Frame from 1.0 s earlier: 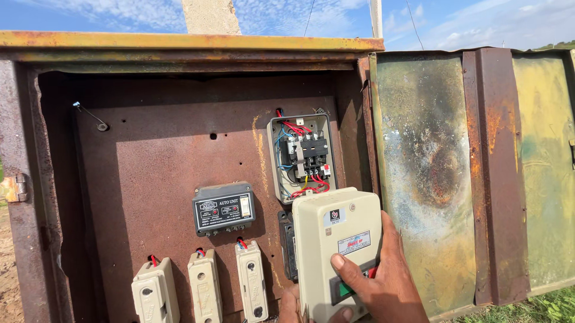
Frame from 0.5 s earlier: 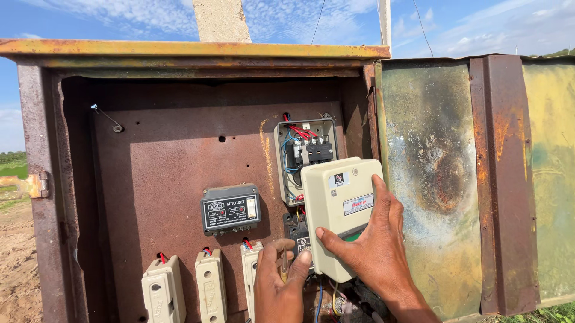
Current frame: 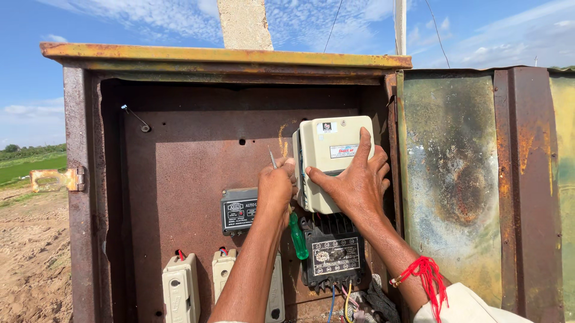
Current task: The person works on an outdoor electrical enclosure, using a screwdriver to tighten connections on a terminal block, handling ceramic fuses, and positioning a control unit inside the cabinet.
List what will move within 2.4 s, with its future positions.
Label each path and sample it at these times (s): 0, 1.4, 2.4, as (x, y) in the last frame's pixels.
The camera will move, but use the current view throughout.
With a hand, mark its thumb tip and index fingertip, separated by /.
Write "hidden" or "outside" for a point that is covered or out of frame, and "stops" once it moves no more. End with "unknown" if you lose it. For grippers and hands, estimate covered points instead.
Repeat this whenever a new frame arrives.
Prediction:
green-handled screwdriver: (292, 218) (280, 230) (284, 229)
left hand: (291, 161)/(297, 161) (303, 165)/(307, 174) (314, 168)/(304, 170)
right hand: (309, 175)/(367, 127) (303, 178)/(356, 138) (331, 172)/(371, 143)

